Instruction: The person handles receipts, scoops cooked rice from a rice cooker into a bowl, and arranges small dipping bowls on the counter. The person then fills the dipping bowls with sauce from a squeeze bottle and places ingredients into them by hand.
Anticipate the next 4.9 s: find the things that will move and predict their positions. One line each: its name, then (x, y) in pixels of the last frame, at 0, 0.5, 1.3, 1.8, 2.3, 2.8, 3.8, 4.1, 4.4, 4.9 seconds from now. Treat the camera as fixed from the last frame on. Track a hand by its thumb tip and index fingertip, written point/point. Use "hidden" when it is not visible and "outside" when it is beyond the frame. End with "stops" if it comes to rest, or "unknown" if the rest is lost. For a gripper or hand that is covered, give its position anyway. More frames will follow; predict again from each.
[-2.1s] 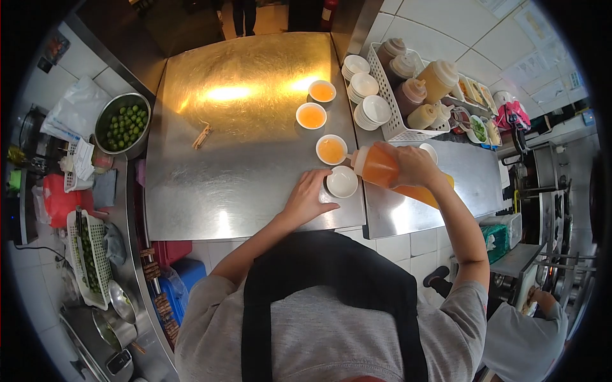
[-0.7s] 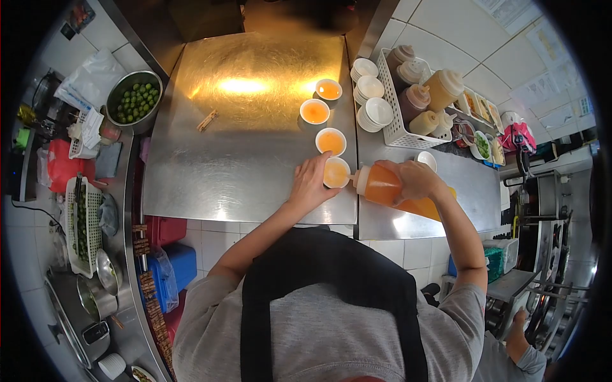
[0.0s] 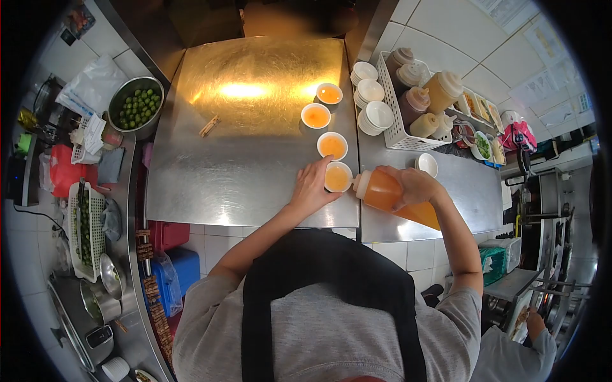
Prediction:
large squeeze bottle of orange sauce: (399, 196) (398, 198) (419, 186) (421, 178) (417, 178) (418, 178) (419, 177) (420, 176) (421, 176) (472, 153)
left hand: (338, 191)/(331, 154) (338, 191)/(330, 154) (284, 168)/(262, 133) (212, 173)/(193, 156) (207, 175)/(191, 157) (207, 176)/(192, 157) (212, 174)/(192, 156) (215, 170)/(193, 153) (227, 167)/(204, 150) (261, 174)/(239, 150)
right hand: (398, 208)/(381, 166) (397, 212)/(381, 169) (411, 195)/(444, 163) (414, 174)/(449, 178) (413, 171)/(449, 178) (413, 171)/(449, 179) (411, 174)/(449, 177) (411, 175)/(449, 176) (410, 176)/(451, 174) (478, 144)/(517, 136)

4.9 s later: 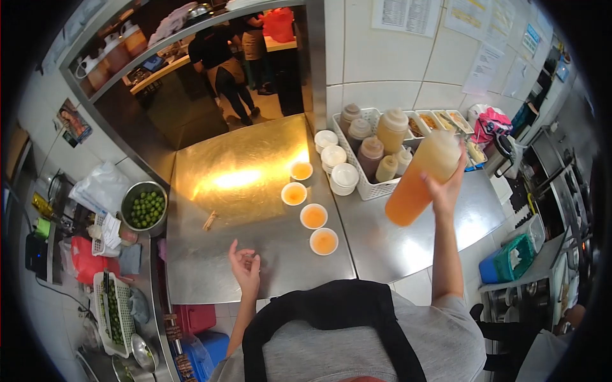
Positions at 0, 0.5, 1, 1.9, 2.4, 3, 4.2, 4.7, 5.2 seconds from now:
large squeeze bottle of orange sauce: (422, 179) (397, 82) (373, 107) stops
pinch of chopped green herbs: hidden hidden hidden hidden (392, 82) (304, 185) (313, 208) (318, 232) (308, 203)
left hand: (257, 255)/(235, 238) (281, 222)/(267, 209) (289, 196)/(284, 189) (241, 234)/(236, 222) (218, 255)/(216, 241) (195, 271)/(198, 254) (206, 269)/(210, 249) (209, 269)/(214, 249) (201, 272)/(206, 252)
right hand: (421, 169)/(461, 138) (394, 70)/(421, 56) (373, 111)/(374, 89) (385, 117)/(383, 120) (391, 78)/(388, 76) (306, 179)/(306, 179) (316, 207)/(314, 206) (321, 228)/(318, 226) (311, 200)/(309, 200)

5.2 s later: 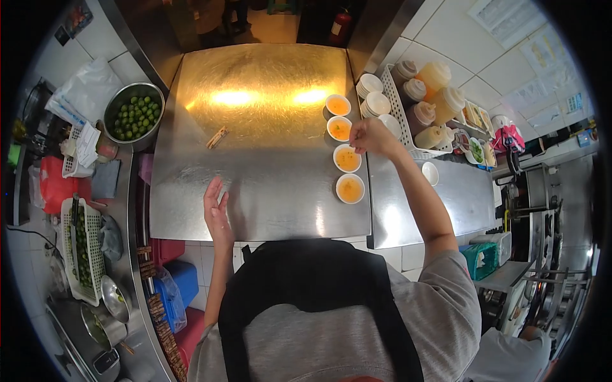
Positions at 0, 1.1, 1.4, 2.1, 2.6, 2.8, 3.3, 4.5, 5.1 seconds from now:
gray cleaning cloth: (111, 238) (111, 238) (111, 238) (111, 238) (133, 225) (207, 182) (288, 167) (396, 187) (396, 187)
pinch of chopped green herbs: (351, 144) (350, 183) hidden hidden hidden hidden hidden hidden hidden
left hand: (211, 205)/(214, 177) (237, 193)/(240, 172) (318, 194)/(317, 172) (173, 156)/(157, 145) (125, 222)/(120, 216) (188, 189)/(187, 166) (294, 132)/(298, 114) (323, 134)/(355, 112) (326, 124)/(358, 116)
right hand: (354, 142)/(353, 141) (354, 183)/(351, 180) (359, 190)/(358, 187) (312, 195)/(304, 182) (204, 212)/(188, 189) (216, 188)/(210, 162) (295, 182)/(306, 160) (337, 192)/(366, 155) (337, 181)/(366, 147)

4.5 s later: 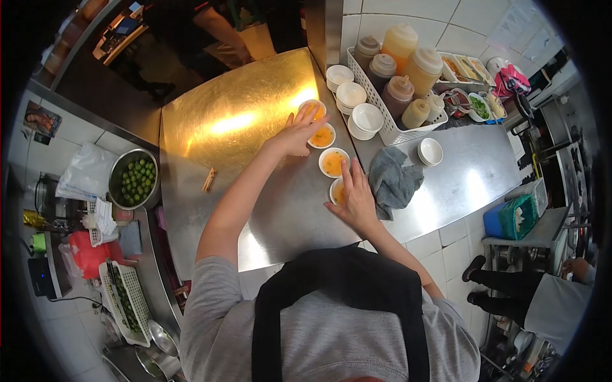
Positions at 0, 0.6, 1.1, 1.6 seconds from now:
small white dipping bowl: (343, 193) (341, 184) (339, 177) (338, 172)
small white dipping bowl: (334, 162) (334, 162) (331, 149) (330, 144)
small white dipping bowl: (321, 136) (321, 136) (321, 136) (321, 119)
small white dipping bowl: (312, 111) (311, 105) (310, 100) (312, 97)
left hand: (303, 146)/(327, 113) (305, 134)/(334, 115) (315, 96)/(301, 74) (303, 83)/(292, 82)
right hand: (331, 202)/(347, 158) (328, 191)/(346, 148) (326, 184)/(346, 141) (324, 179)/(345, 137)

